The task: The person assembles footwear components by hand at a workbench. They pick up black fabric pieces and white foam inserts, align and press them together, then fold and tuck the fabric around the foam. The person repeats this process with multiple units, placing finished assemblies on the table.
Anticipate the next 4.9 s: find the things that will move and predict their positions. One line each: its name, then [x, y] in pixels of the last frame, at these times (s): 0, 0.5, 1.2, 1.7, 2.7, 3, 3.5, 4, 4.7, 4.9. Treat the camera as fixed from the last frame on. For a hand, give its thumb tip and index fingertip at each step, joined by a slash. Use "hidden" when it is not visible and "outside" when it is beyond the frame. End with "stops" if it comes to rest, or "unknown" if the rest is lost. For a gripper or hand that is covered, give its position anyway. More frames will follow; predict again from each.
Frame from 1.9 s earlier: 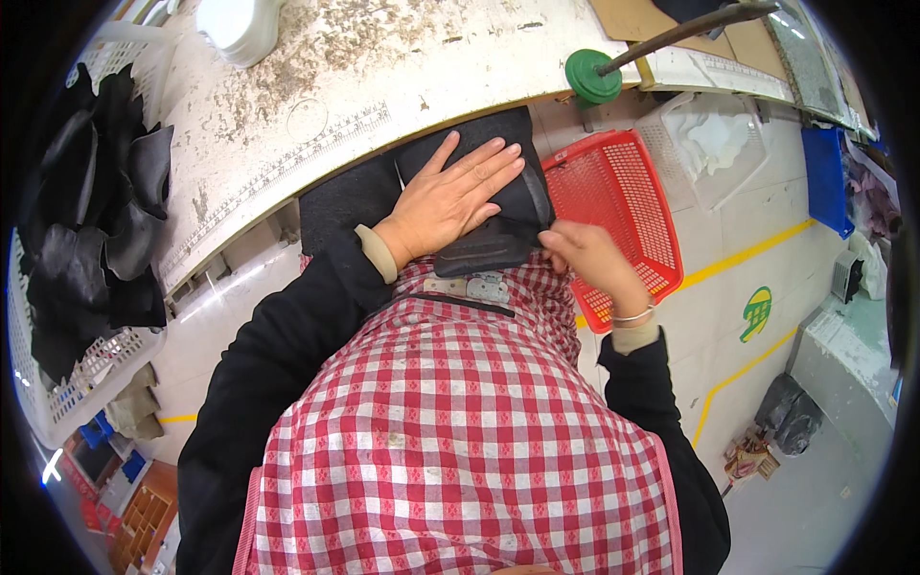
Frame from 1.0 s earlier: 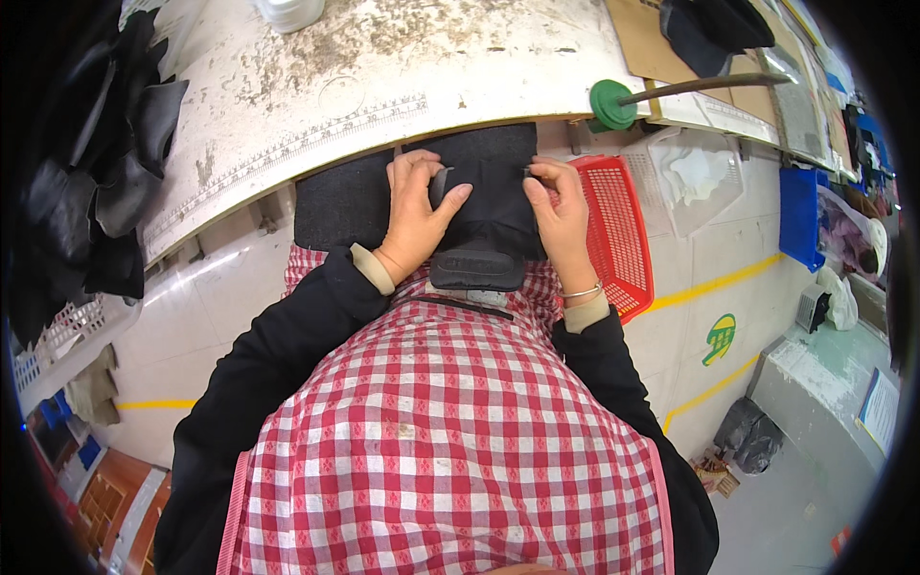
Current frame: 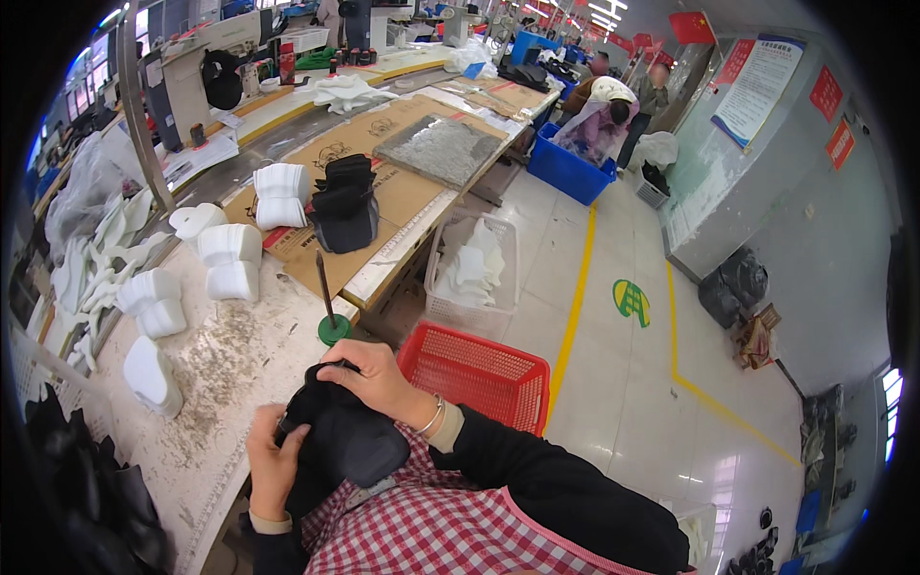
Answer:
black fabric shoe piece: [342, 428] [322, 431] [332, 429] [331, 433] [335, 418] [331, 422] [325, 424] [334, 428] [338, 433] [341, 432]
left hand: [305, 430]/[290, 401] [279, 428]/[275, 403] [299, 396]/[294, 383] [305, 395]/[294, 380] [322, 416]/[318, 390] [311, 408]/[307, 381] [303, 400]/[304, 386] [309, 403]/[310, 390] [291, 387]/[308, 389] [292, 389]/[308, 389]
right hand: [318, 376]/[326, 370] [305, 417]/[314, 398] [320, 367]/[312, 359] [317, 368]/[319, 366] [326, 353]/[331, 355] [323, 364]/[324, 355] [319, 380]/[323, 360] [319, 381]/[322, 371] [316, 387]/[321, 377] [317, 389]/[320, 379]

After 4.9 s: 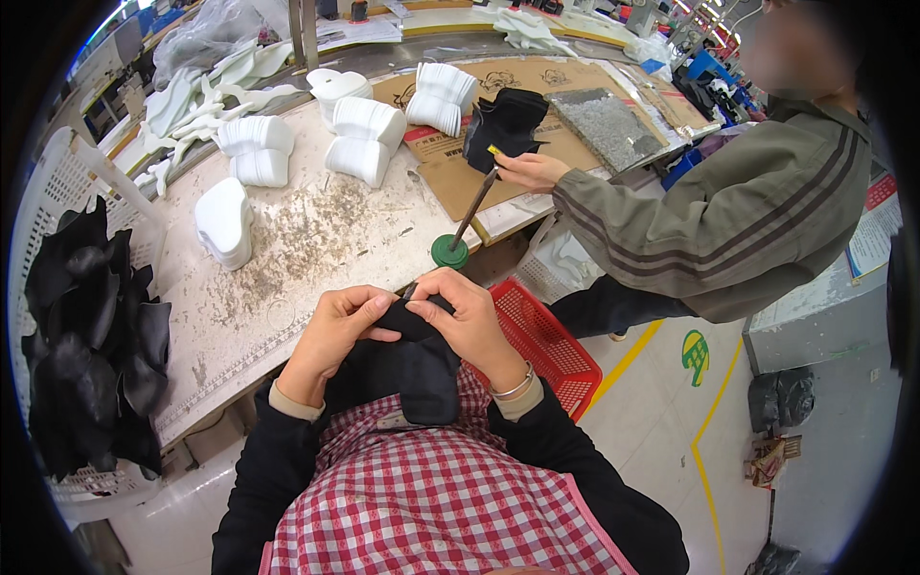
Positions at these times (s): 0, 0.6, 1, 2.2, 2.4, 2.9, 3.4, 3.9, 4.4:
black fabric shoe piece: [417, 359] [413, 358] [420, 359] [398, 359] [407, 380] [412, 365] [399, 392] [409, 385] [410, 378]
left hand: [386, 295]/[399, 301] [392, 299]/[401, 304] [397, 304]/[403, 305] [380, 342]/[373, 323] [404, 360]/[410, 328] [401, 357]/[403, 322] [403, 358]/[395, 322] [403, 356]/[393, 325] [404, 350]/[395, 318]
right hand: [413, 306]/[423, 298] [415, 311]/[423, 301] [415, 304]/[426, 291] [398, 322]/[411, 320] [405, 324]/[413, 321] [419, 320]/[423, 312] [380, 366]/[368, 345] [394, 355]/[382, 331] [406, 339]/[390, 323]

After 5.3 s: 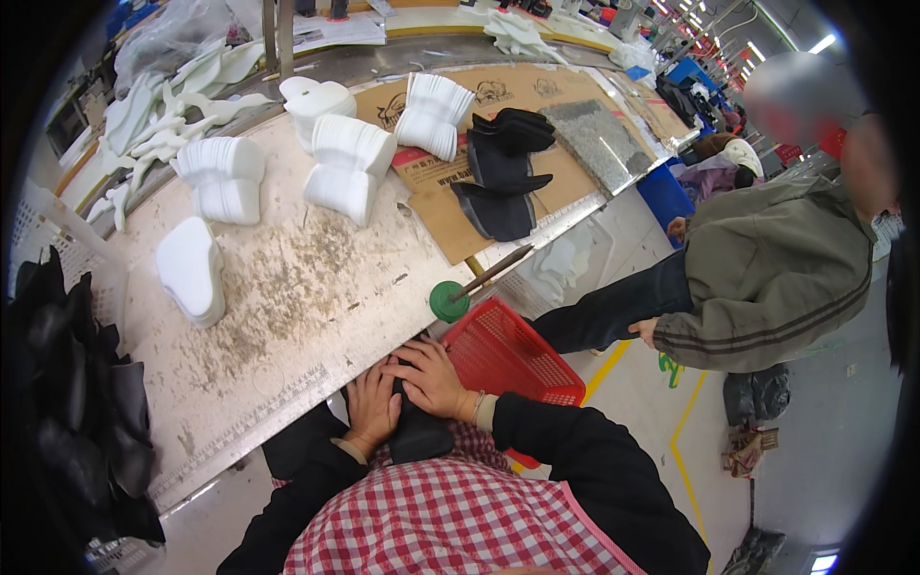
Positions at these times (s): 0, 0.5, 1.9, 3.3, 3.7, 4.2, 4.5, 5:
black fabric shoe piece: [413, 420] [412, 421] [413, 416] [407, 414] [403, 413] [423, 386] [465, 382] [523, 255]
left hand: [400, 395]/[390, 358] [400, 396]/[391, 359] [396, 392]/[388, 357] [392, 391]/[385, 356] [391, 394]/[381, 360] [393, 401]/[376, 397] [452, 442]/[446, 430] [263, 351]/[261, 341]

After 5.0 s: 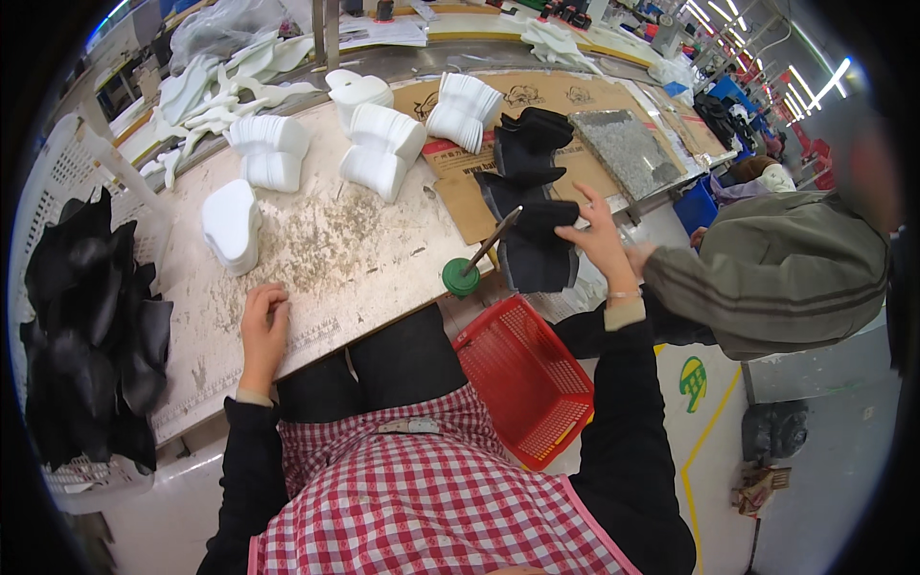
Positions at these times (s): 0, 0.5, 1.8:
black fabric shoe piece: [538, 244] [527, 180] [525, 156]
right hand: [563, 230]/[565, 204] [549, 178]/[555, 158] [549, 151]/[542, 113]

